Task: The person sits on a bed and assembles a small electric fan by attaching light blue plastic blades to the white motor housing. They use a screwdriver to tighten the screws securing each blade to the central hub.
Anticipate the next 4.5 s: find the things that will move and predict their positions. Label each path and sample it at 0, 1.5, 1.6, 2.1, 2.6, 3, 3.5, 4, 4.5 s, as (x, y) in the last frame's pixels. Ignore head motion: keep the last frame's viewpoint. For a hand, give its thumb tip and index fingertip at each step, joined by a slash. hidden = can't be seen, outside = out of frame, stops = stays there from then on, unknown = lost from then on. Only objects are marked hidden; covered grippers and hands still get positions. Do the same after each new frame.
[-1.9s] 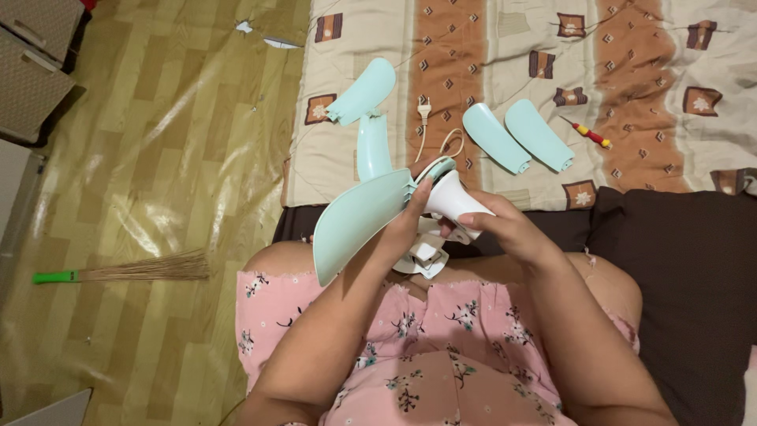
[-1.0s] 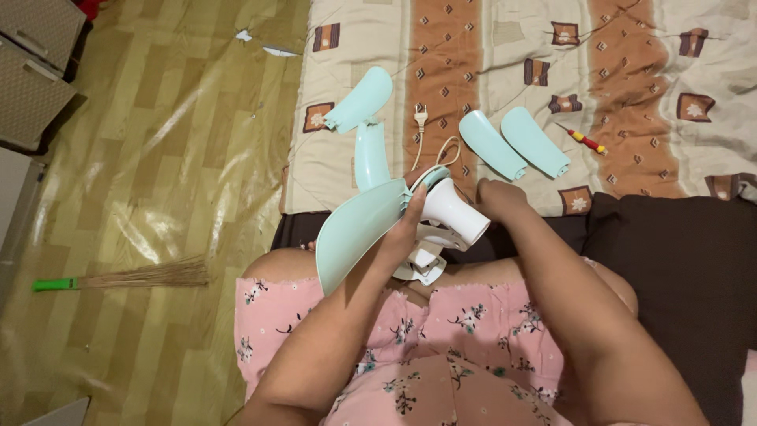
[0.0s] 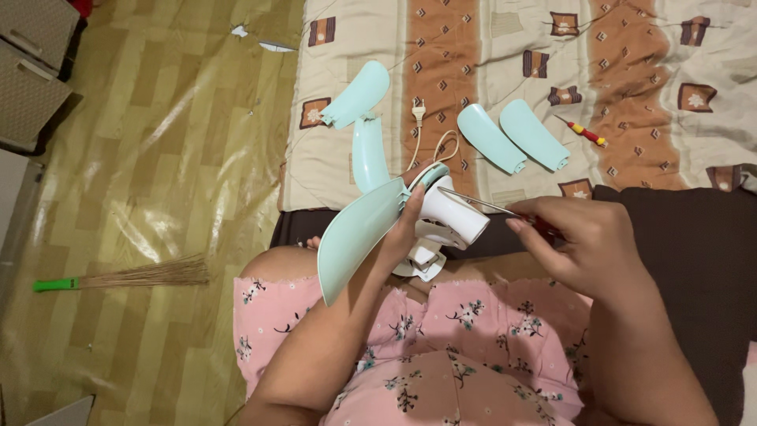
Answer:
small white fan with one light blue blade: (431, 201) (437, 218) (435, 220) (422, 225) (429, 221) (438, 222) (442, 218) (459, 218) (468, 224)
long screwdriver with dark red handle: (511, 213) (508, 223) (509, 227) (486, 227) (489, 230) (491, 225) (497, 224) (502, 227) (512, 241)
left hand: (420, 187)/(430, 163) (433, 212)/(439, 183) (427, 213)/(427, 206) (414, 196)/(409, 204) (420, 198)/(420, 191) (449, 210)/(445, 177) (439, 199)/(436, 174) (463, 221)/(449, 186) (468, 225)/(462, 183)
right hand: (515, 219)/(517, 206) (519, 229)/(519, 219) (513, 242)/(521, 224) (496, 240)/(502, 231) (499, 230)/(484, 234) (508, 243)/(505, 230) (518, 236)/(516, 229) (513, 233)/(503, 227) (512, 257)/(514, 243)

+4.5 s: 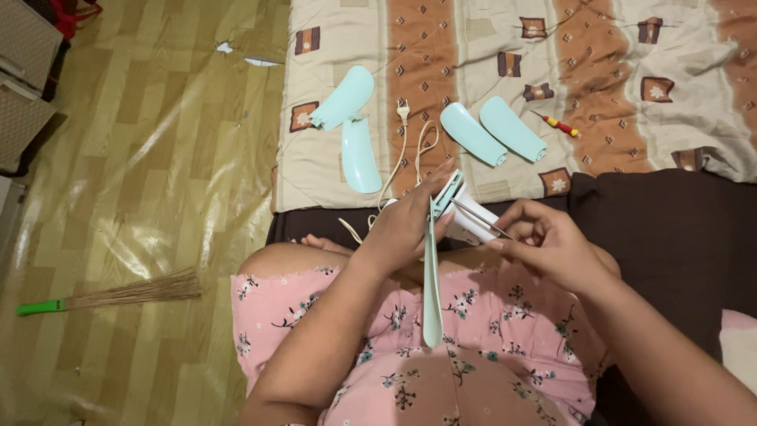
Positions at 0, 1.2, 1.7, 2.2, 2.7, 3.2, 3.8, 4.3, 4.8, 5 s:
small white fan with one light blue blade: (452, 213) (474, 222) (469, 223) (469, 224) (453, 232) (449, 233) (449, 245) (434, 244) (432, 239) (433, 246)
long screwdriver with dark red handle: (494, 228) (515, 232) (512, 232) (511, 227) (496, 240) (502, 239) (490, 255) (475, 251) stops
left hand: (452, 215)/(444, 175) (433, 242)/(476, 201) (449, 228)/(469, 197) (452, 235)/(473, 194) (433, 244)/(466, 211) (427, 244)/(447, 221) (443, 230)/(465, 214) (428, 185)/(446, 218) (419, 164)/(434, 213) (426, 173)/(434, 227)
right hand: (496, 243)/(497, 231) (525, 237)/(526, 234) (520, 238)/(522, 235) (531, 235)/(521, 226) (503, 245)/(505, 245) (504, 249)/(505, 238) (506, 267)/(501, 254) (501, 268)/(487, 253) (495, 258)/(481, 243) (501, 262)/(486, 246)

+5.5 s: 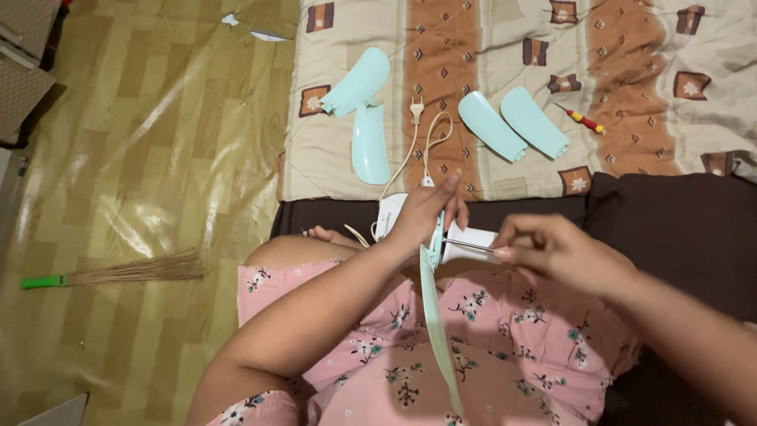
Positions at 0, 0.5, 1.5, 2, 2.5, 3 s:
long screwdriver with dark red handle: (490, 250) (488, 235) (478, 233) (493, 237) stops
left hand: (452, 173)/(444, 226) (443, 168)/(439, 221) (443, 163)/(437, 218) stops
right hand: (497, 258)/(495, 257) (515, 247)/(506, 232) (508, 255)/(493, 230) (504, 246)/(506, 238) (493, 248)/(505, 237) (495, 251)/(504, 244)

